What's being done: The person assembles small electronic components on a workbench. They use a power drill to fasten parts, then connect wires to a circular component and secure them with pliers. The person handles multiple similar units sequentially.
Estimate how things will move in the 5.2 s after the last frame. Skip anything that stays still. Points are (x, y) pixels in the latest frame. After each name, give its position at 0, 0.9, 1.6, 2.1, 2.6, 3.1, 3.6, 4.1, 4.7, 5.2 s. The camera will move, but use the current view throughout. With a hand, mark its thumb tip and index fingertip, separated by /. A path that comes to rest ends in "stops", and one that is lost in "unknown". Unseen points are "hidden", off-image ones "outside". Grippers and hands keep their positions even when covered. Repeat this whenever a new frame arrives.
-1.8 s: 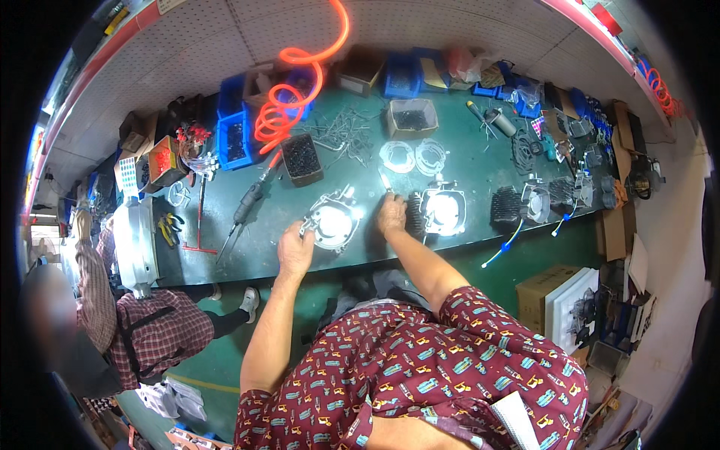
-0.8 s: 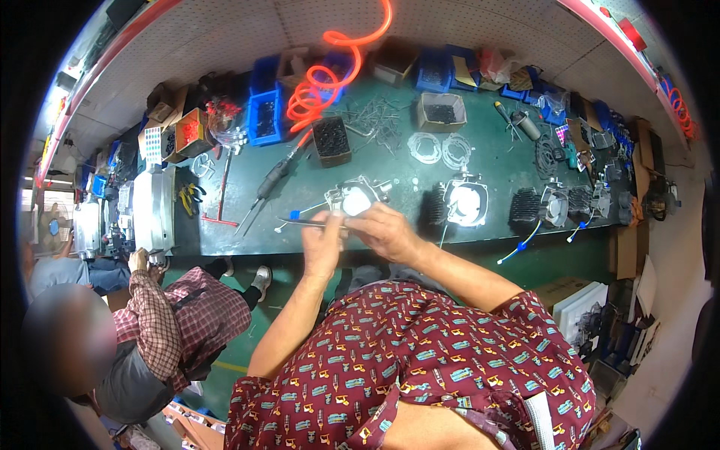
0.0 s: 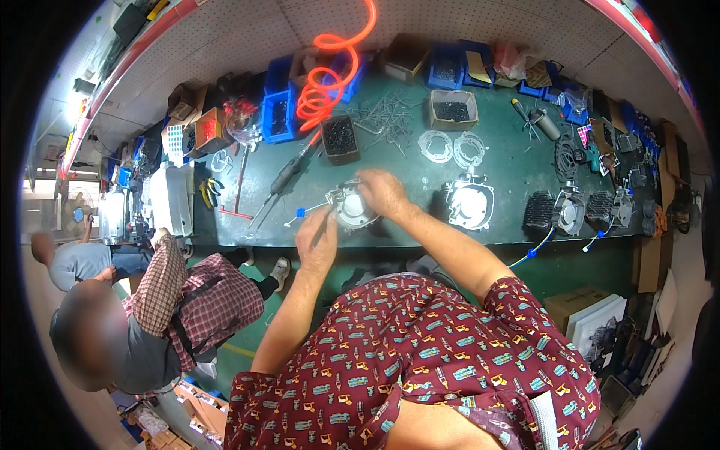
flat metal file: (322, 228) (344, 247) (424, 218) (445, 233) (434, 234) (419, 189) (426, 190) (422, 195) (428, 218) (521, 253)
left hand: (333, 218)/(330, 209) (358, 230)/(357, 218) (437, 210)/(432, 211) (454, 220)/(448, 216) (445, 224)/(442, 218) (431, 186)/(427, 197) (438, 183)/(433, 196) (433, 191)/(432, 198) (446, 200)/(445, 196) (533, 238)/(531, 234)
right hand: (361, 187)/(360, 175) (457, 187)/(457, 163) (457, 185)/(455, 176) (457, 184)/(458, 177) (457, 181)/(457, 176) (456, 182)/(457, 177) (454, 185)/(455, 179) (452, 186)/(454, 179) (490, 174)/(491, 154) (556, 198)/(548, 182)

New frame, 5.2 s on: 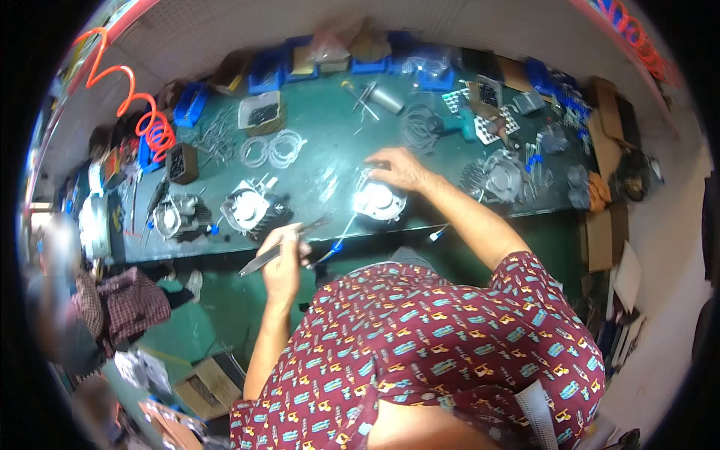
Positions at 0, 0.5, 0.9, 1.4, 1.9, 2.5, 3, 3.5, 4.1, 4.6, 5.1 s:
flat metal file: (277, 250) (332, 223) (323, 187) (367, 233) (342, 230) (333, 197) (358, 219) (370, 260) (480, 218) (475, 195) (477, 198)
finned metal motor housing with cable: (497, 178) (497, 178) (497, 178) (497, 178) (497, 178) (497, 178) (497, 178) (497, 178) (480, 186) stops
left hand: (290, 232)/(300, 227) (339, 212)/(339, 213) (331, 183)/(331, 196) (367, 227)/(359, 217) (345, 219)/(342, 215) (340, 192)/(339, 200) (360, 214)/(352, 209) (370, 241)/(367, 230) (480, 206)/(474, 201) (473, 190)/(468, 194) (474, 192)/(469, 193)
right hand: (372, 179)/(368, 162) (367, 180)/(368, 173) (367, 180)/(369, 169) (368, 180)/(370, 169) (366, 180)/(368, 169) (365, 180)/(368, 168) (358, 178)/(364, 168) (448, 154)/(453, 135) (475, 165)/(470, 153) (478, 165)/(474, 155) (479, 166)/(475, 155)

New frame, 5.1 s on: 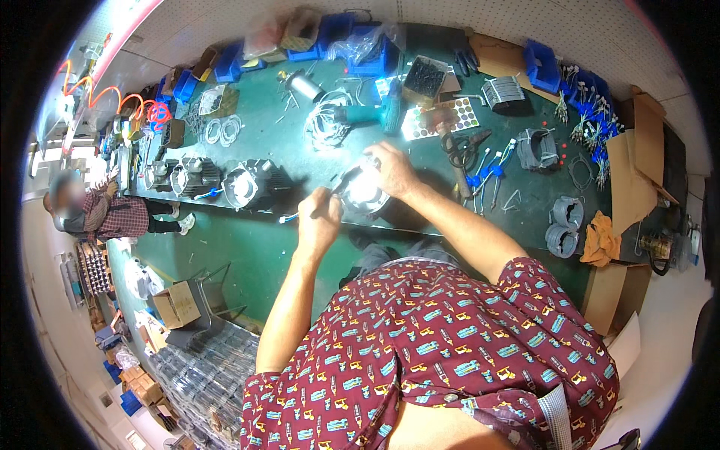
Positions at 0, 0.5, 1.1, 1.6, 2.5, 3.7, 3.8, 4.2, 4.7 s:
flat metal file: (323, 204) (349, 224) (321, 166) (334, 154) stops
left hand: (334, 196)/(335, 195) (355, 219)/(349, 211) (320, 178)/(318, 175) (317, 215)/(320, 205) (330, 210)/(329, 215) (353, 205)/(347, 194) (354, 207)/(356, 202) (348, 203)/(346, 192) (339, 203)/(343, 196)
right hand: (366, 166)/(368, 153) (363, 168)/(364, 154) (378, 186)/(381, 177) (320, 233)/(319, 230) (317, 247)/(327, 248) (382, 174)/(388, 145) (384, 173)/(390, 146) (384, 173)/(390, 146) (365, 162)/(371, 150)

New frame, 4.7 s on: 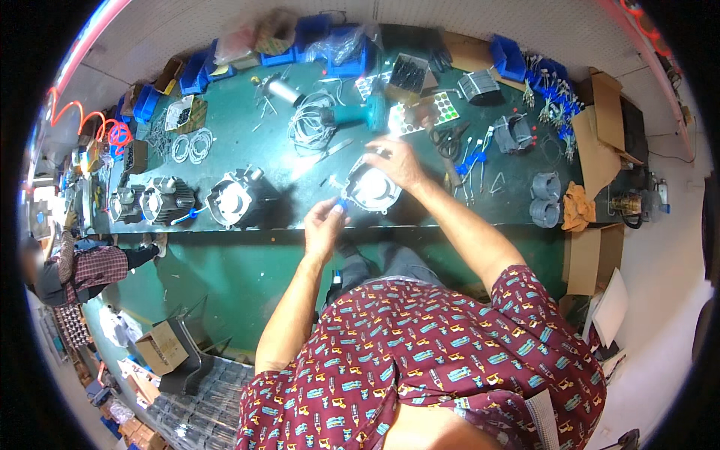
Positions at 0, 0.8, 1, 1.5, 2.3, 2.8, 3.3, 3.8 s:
finned metal motor housing with cable: (374, 186) (361, 191) (360, 190) (354, 193) (347, 192) stops
left hand: (340, 207)/(340, 200) (332, 210)/(328, 202) (331, 214)/(329, 208) (328, 216)/(326, 212) (324, 212)/(320, 211) (325, 211)/(322, 211) stops
right hand: (366, 159)/(369, 148) (356, 161)/(359, 151) (354, 161)/(356, 152) (344, 162)/(348, 153) (338, 161)/(343, 152) (338, 163)/(343, 154) (342, 167)/(347, 156) (340, 169)/(345, 160)

